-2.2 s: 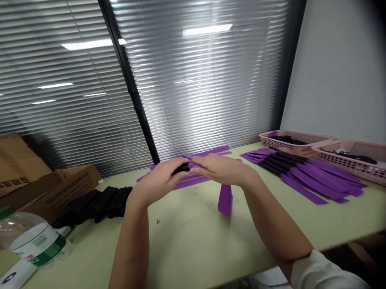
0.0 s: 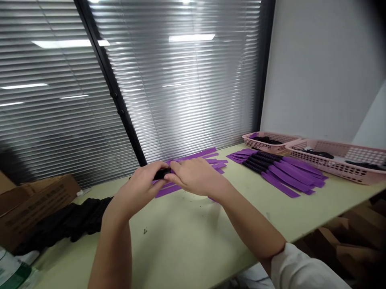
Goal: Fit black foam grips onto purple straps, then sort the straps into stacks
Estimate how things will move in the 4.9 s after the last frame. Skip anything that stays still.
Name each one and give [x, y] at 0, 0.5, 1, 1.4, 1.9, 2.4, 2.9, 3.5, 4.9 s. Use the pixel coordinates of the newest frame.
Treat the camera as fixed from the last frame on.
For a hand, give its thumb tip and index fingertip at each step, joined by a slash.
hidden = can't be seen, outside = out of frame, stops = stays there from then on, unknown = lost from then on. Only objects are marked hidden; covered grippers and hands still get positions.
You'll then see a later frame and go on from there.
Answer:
black foam grip: [162, 173] [158, 170] [153, 168] [158, 169] [157, 172] [156, 171] [157, 174] [156, 176] [159, 182]
purple strap: [171, 170] [207, 202] [205, 200] [169, 167] [170, 169] [170, 167] [170, 170] [169, 174] [171, 182]
left hand: [170, 177]/[172, 170] [165, 172]/[168, 167] [161, 169]/[162, 164] [164, 171]/[164, 165] [163, 175]/[164, 168] [163, 175]/[161, 172] [162, 176]/[162, 171] [164, 179]/[164, 174] [168, 186]/[170, 183]
right hand: [164, 175]/[175, 173] [166, 178]/[169, 174] [164, 171]/[165, 165] [166, 172]/[172, 167] [163, 179]/[172, 170] [165, 172]/[176, 169] [163, 177]/[175, 171] [160, 183]/[174, 171] [163, 193]/[179, 183]

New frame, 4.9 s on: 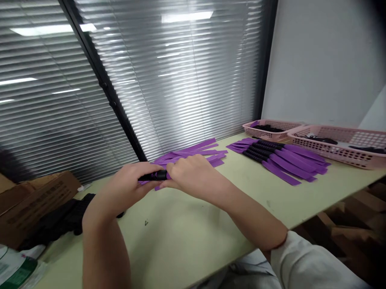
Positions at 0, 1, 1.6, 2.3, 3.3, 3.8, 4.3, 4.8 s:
black foam grip: [155, 176] [160, 179] [159, 186] [158, 183] [160, 184] [161, 185] [160, 186] hidden
purple strap: [168, 175] hidden hidden [216, 203] [216, 216] [216, 216] [215, 214] [217, 207]
left hand: [164, 180]/[167, 176] [170, 184]/[172, 181] [162, 187]/[175, 168] [164, 192]/[174, 168] [159, 194]/[173, 172] [160, 194]/[174, 174] [160, 195]/[176, 172] [180, 185]/[183, 192]
right hand: [160, 187]/[176, 175] [166, 190]/[181, 179] [157, 195]/[173, 188] [156, 191]/[176, 192] [155, 194]/[172, 198] [156, 194]/[171, 200] [164, 191]/[179, 196] [177, 187]/[184, 190]

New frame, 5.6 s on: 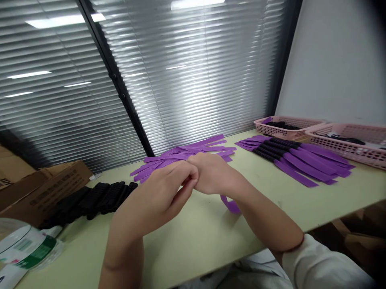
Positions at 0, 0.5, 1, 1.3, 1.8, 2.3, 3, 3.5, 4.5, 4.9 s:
black foam grip: hidden hidden hidden hidden hidden hidden hidden [167, 165] [182, 163] [183, 164]
purple strap: [229, 204] [229, 204] [229, 204] [228, 204] [229, 204] [233, 200] [237, 199] [239, 200] stops
left hand: [191, 180]/[195, 187] [192, 179]/[196, 184] [192, 180]/[196, 185] [193, 180]/[196, 186] [194, 182]/[195, 186] [194, 176]/[196, 181] [200, 175]/[204, 180] [202, 176]/[208, 180] [183, 172]/[192, 156] [183, 174]/[196, 159]
right hand: [191, 178]/[198, 180] [189, 177]/[199, 179] [191, 179]/[197, 182] [190, 179]/[195, 183] [192, 178]/[194, 180] [192, 177]/[190, 175] [199, 175]/[203, 176] [198, 173]/[203, 177] [185, 168]/[201, 173] [184, 170]/[202, 174]

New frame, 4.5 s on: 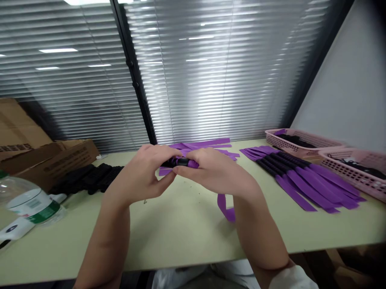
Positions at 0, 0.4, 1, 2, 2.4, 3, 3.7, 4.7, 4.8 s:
black foam grip: [176, 162] [176, 163] [175, 165] [176, 167] [176, 167] [171, 169] hidden hidden hidden
purple strap: [224, 207] [223, 210] [223, 211] [221, 216] stops
left hand: [175, 171]/[187, 157] [174, 172]/[190, 160] [173, 174]/[189, 161] [169, 176]/[184, 163] [170, 177]/[185, 163] [171, 178]/[186, 165] [188, 179]/[192, 184] [192, 180]/[194, 183] [192, 181]/[193, 182]
right hand: [177, 167]/[193, 175] [176, 169]/[192, 176] [175, 170]/[187, 178] [175, 174]/[189, 182] [177, 175]/[189, 182] [178, 176]/[191, 183] [187, 177]/[185, 184] [190, 177]/[192, 182] [190, 176]/[192, 181]

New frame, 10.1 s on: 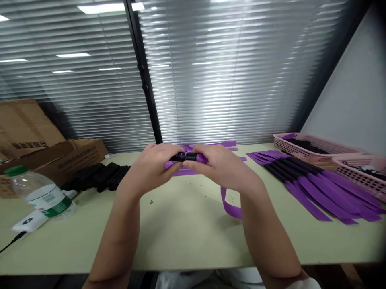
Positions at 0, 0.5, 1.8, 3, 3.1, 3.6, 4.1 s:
black foam grip: [184, 157] [179, 154] [178, 157] [179, 158] [179, 159] [174, 169] hidden
purple strap: [227, 206] [218, 200] [211, 183] [208, 184] [208, 184] [202, 194] [199, 199]
left hand: [183, 163]/[185, 157] [171, 160]/[175, 159] [169, 164]/[169, 162] [171, 165]/[171, 163] [171, 166]/[172, 163] [175, 173]/[171, 170] [178, 179]/[172, 169]
right hand: [185, 162]/[197, 165] [195, 149]/[200, 158] [189, 151]/[201, 160] [187, 152]/[198, 163] [186, 153]/[197, 163] [176, 170]/[179, 160] [164, 186]/[174, 180]

